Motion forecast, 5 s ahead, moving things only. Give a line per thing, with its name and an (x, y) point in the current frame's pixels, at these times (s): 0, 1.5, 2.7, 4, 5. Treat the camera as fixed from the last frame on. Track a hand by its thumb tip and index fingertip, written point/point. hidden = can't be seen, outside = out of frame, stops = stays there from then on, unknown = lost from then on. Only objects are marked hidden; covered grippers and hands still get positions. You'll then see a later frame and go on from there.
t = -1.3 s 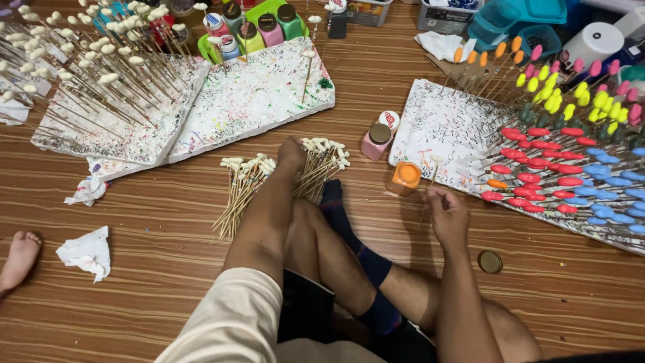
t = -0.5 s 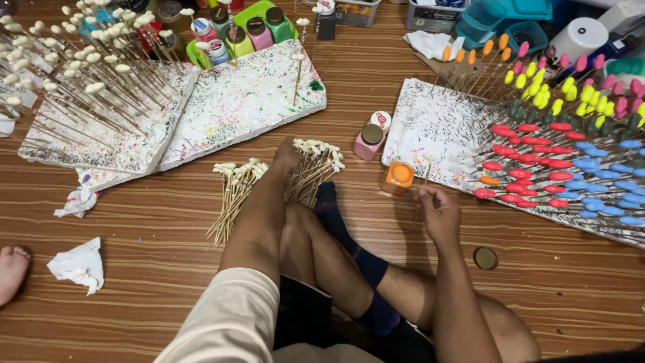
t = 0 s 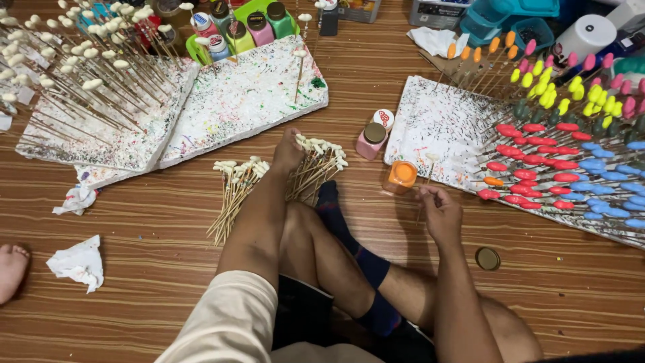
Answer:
wooden stick with oval float tip: hidden (454, 197) (463, 195) (435, 202) (442, 210)
left hand: (307, 152)/(300, 137) (411, 163)/(412, 154) (422, 192)/(423, 182) (419, 221)/(423, 217) (419, 200)/(423, 207)
right hand: (424, 192)/(420, 188) (449, 189)/(442, 179) (451, 191)/(444, 187) (427, 196)/(421, 203) (433, 200)/(425, 195)

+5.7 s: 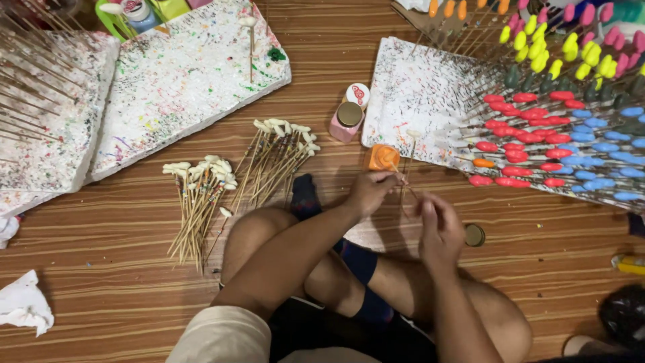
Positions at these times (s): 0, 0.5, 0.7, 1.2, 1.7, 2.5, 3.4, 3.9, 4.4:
wooden stick with oval float tip: (405, 185) (398, 176) (398, 172) (397, 172) (407, 171) (408, 172) (417, 169) (411, 171) (408, 175)
left hand: (400, 180)/(401, 177) (396, 181)/(400, 183) (389, 188)/(379, 197) (382, 226)/(380, 179) (377, 216)/(386, 177) (380, 218)/(390, 178) (383, 222)/(392, 176) stops
right hand: (427, 205)/(425, 193) (399, 189)/(398, 168) (400, 185)/(397, 170) (401, 188)/(396, 173) (409, 188)/(407, 171) (413, 189)/(409, 174) (418, 185)/(415, 169) (416, 187)/(409, 177) (411, 192)/(406, 179)

